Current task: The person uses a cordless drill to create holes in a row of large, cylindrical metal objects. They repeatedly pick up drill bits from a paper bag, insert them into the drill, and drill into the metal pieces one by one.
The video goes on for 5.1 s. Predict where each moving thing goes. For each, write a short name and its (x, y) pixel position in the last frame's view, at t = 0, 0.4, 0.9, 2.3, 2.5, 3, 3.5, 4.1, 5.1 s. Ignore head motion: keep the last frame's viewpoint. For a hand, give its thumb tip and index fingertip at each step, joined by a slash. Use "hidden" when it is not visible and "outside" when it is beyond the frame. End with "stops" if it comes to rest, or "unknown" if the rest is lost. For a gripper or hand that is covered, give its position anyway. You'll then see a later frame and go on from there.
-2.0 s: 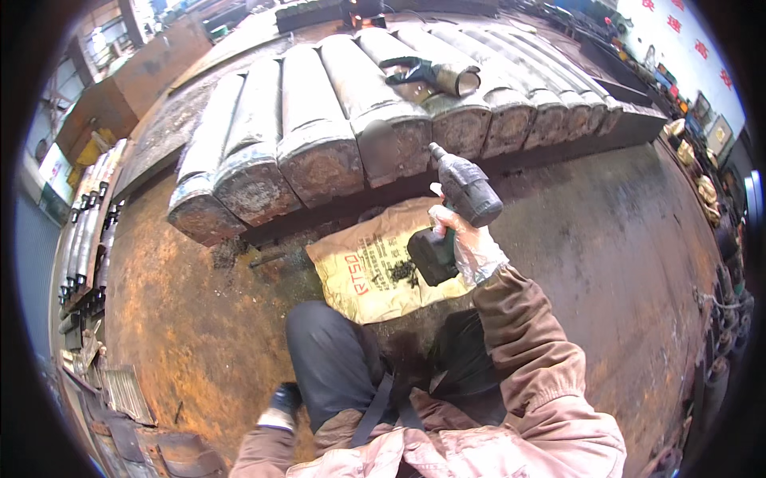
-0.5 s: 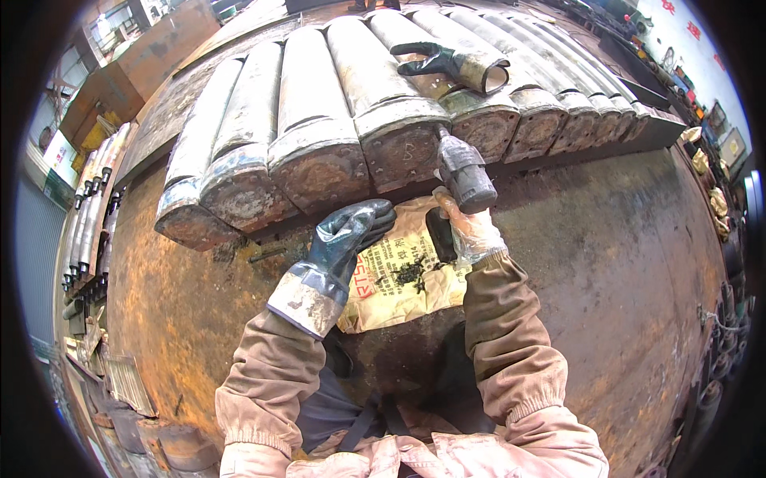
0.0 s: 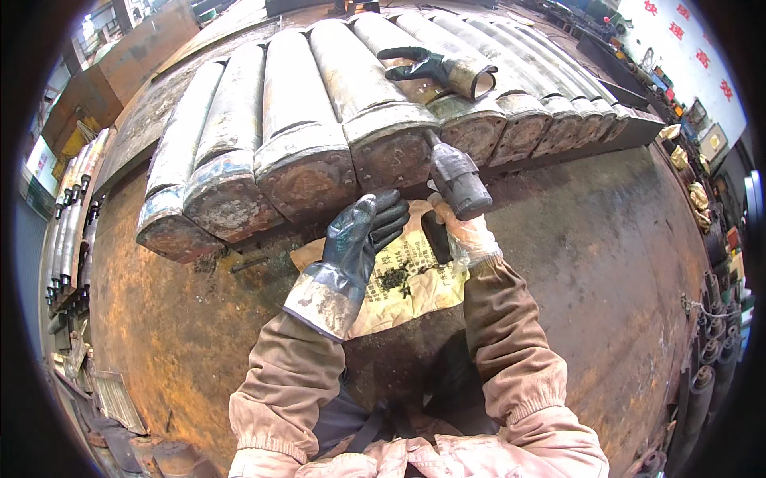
dark cordless drill: (458, 182) (475, 197) (456, 252) (445, 242) (448, 239) (484, 215) (475, 204) (456, 199) (455, 198)
left hand: (369, 194)/(392, 200) (374, 181)/(400, 189) (413, 190)/(432, 195) (386, 184)/(398, 190) (383, 181)/(391, 181) (403, 216)/(400, 209) (398, 228)/(390, 216) (381, 234)/(376, 225) (389, 211)/(396, 212)
right hand: (434, 201)/(436, 186) (446, 219)/(442, 195) (434, 282)/(431, 241) (428, 278)/(425, 224) (429, 277)/(428, 222) (459, 238)/(457, 221) (454, 225)/(450, 212) (432, 219)/(433, 207) (442, 217)/(441, 197)

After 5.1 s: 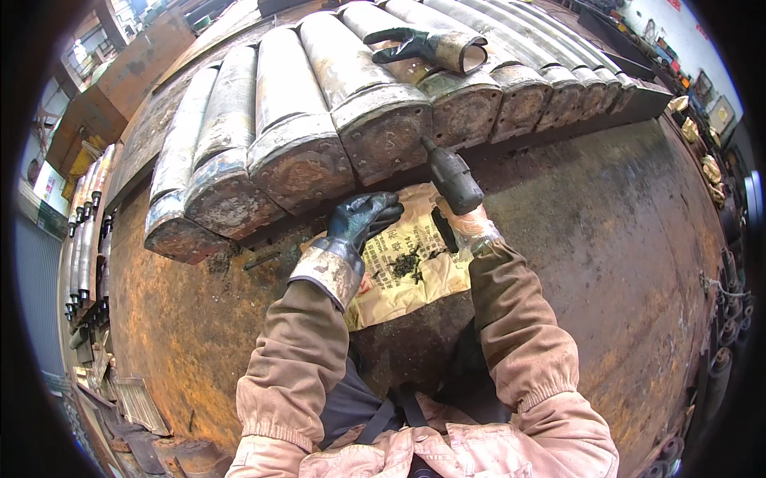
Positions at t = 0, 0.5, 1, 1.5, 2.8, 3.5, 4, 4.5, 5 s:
dark cordless drill: (454, 180) (457, 182) (474, 182) (471, 222) (453, 232) (455, 230) (451, 230) (449, 204) (435, 199)
left hand: (383, 197)/(392, 198) (386, 195)/(395, 197) (386, 191)/(397, 193) (412, 166)/(440, 181) (395, 180)/(406, 177) (388, 177)/(415, 170) (392, 182)/(421, 177) (401, 206)/(386, 198) (387, 203)/(380, 192)
right hand: (441, 201)/(439, 180) (451, 195)/(452, 176) (455, 211)/(450, 192) (452, 256)/(444, 234) (432, 266)/(429, 222) (438, 265)/(427, 246) (429, 262)/(424, 225) (432, 232)/(431, 226) (412, 232)/(413, 239)

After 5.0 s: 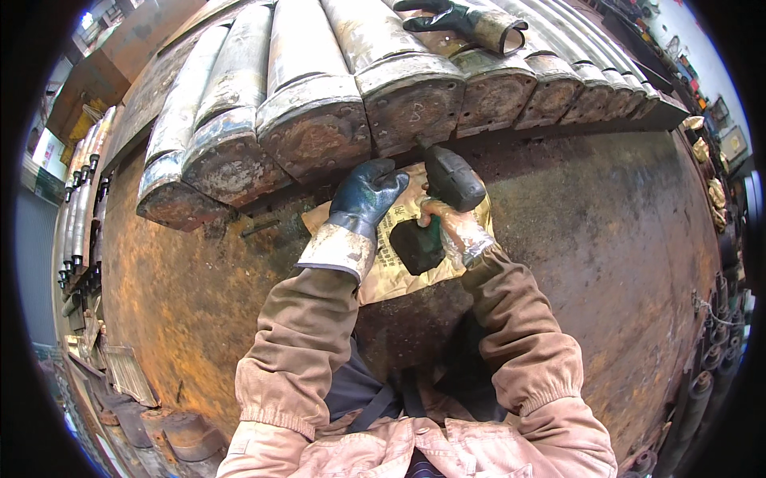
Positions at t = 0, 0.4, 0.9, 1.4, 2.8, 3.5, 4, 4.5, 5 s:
dark cordless drill: (452, 180) (436, 184) (437, 184) (443, 185) (457, 213) (454, 210) (449, 192) (426, 177) (413, 183)
left hand: (401, 179)/(394, 167) (385, 182)/(381, 171) (384, 180)/(384, 172) (393, 174)/(393, 167) (406, 157)/(427, 154) (395, 157)/(417, 150) (401, 175)/(395, 172) (373, 182)/(373, 176) (367, 182)/(367, 176)
right hand: (426, 212)/(425, 219) (424, 204)/(425, 196) (414, 205)/(417, 201) (426, 203)/(429, 195) (435, 244)/(434, 228) (433, 246)/(428, 223) (425, 224)/(431, 197) (401, 203)/(401, 208) (391, 155)/(384, 132)

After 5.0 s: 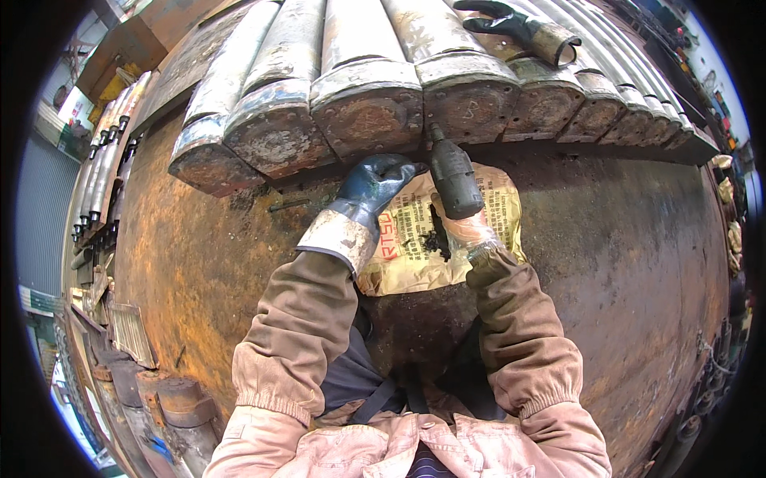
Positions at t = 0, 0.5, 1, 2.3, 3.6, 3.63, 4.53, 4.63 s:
dark cordless drill: (454, 178) (454, 172) (460, 173) (440, 181) (475, 212) (477, 214) (498, 169) (492, 159)
left hand: (409, 171)/(409, 165) (420, 166)/(418, 162) (424, 169)/(421, 165) (405, 172)/(407, 164) (430, 141)/(454, 158) (432, 141)/(459, 159) (431, 180)/(423, 172) (425, 179)/(421, 170)
right hand: (435, 148)/(430, 124) (443, 185)/(443, 180) (455, 191)/(448, 181) (441, 199)/(456, 173) (450, 207)/(450, 196) (451, 212)/(451, 203) (463, 195)/(461, 169) (458, 187)/(453, 163)

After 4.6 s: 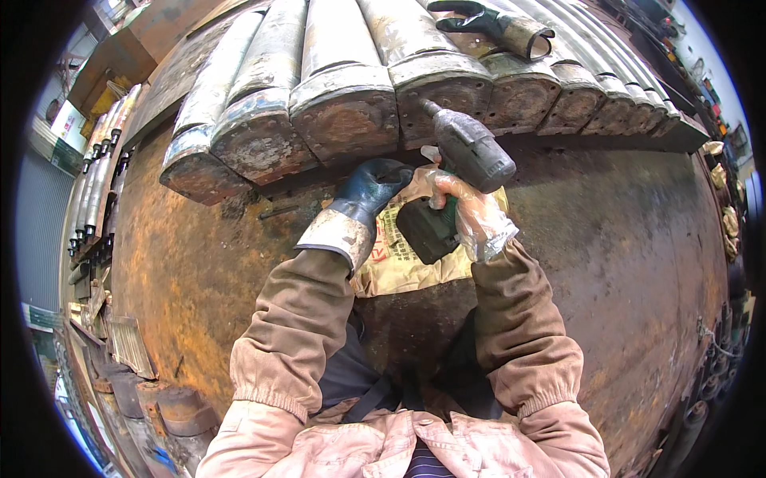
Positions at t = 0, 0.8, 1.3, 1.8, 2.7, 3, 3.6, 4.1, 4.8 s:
dark cordless drill: (472, 153) (438, 149) (438, 147) (445, 151) (475, 219) (481, 219) (477, 185) (430, 152) (405, 152)
left hand: (409, 177)/(406, 169) (384, 173)/(386, 165) (382, 162)/(390, 159) (384, 150)/(395, 149) (424, 145)/(444, 147) (424, 146)/(443, 145) (393, 180)/(386, 170) (360, 187)/(361, 178) (358, 182)/(360, 170)
right hand: (439, 182)/(434, 160) (424, 172)/(429, 162) (428, 169)/(435, 158) (434, 172)/(440, 147) (447, 246)/(456, 193) (451, 247)/(456, 201) (443, 217)/(444, 190) (390, 182)/(387, 159) (385, 167)/(397, 153)

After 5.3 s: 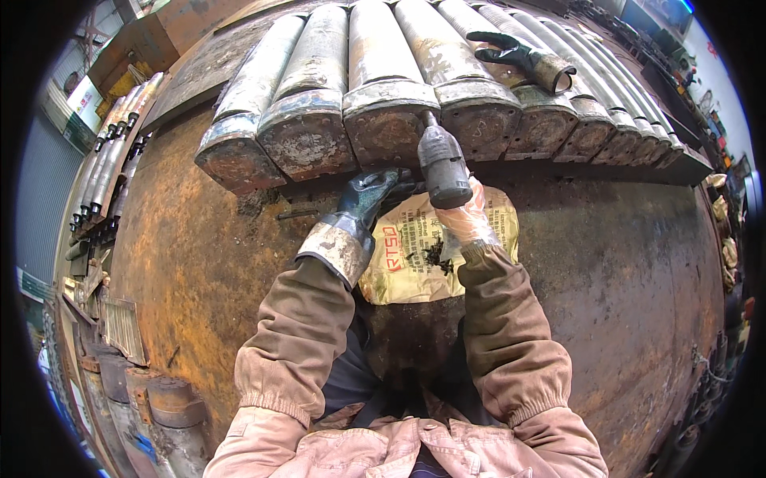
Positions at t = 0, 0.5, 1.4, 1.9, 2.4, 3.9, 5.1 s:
dark cordless drill: (443, 166) (458, 174) (483, 219) (471, 191) (441, 190) (446, 189) (475, 216)
left hand: (394, 175)/(396, 168) (404, 149)/(417, 157) (430, 154)/(437, 159) (422, 187)/(414, 175) (410, 184)/(403, 175) (401, 177)/(403, 176) (433, 150)/(461, 161)
right hand: (413, 124)/(409, 137) (428, 115)/(408, 145) (456, 244)/(460, 241) (444, 214)/(447, 215) (425, 201)/(432, 190) (441, 205)/(451, 183) (448, 238)/(452, 235)

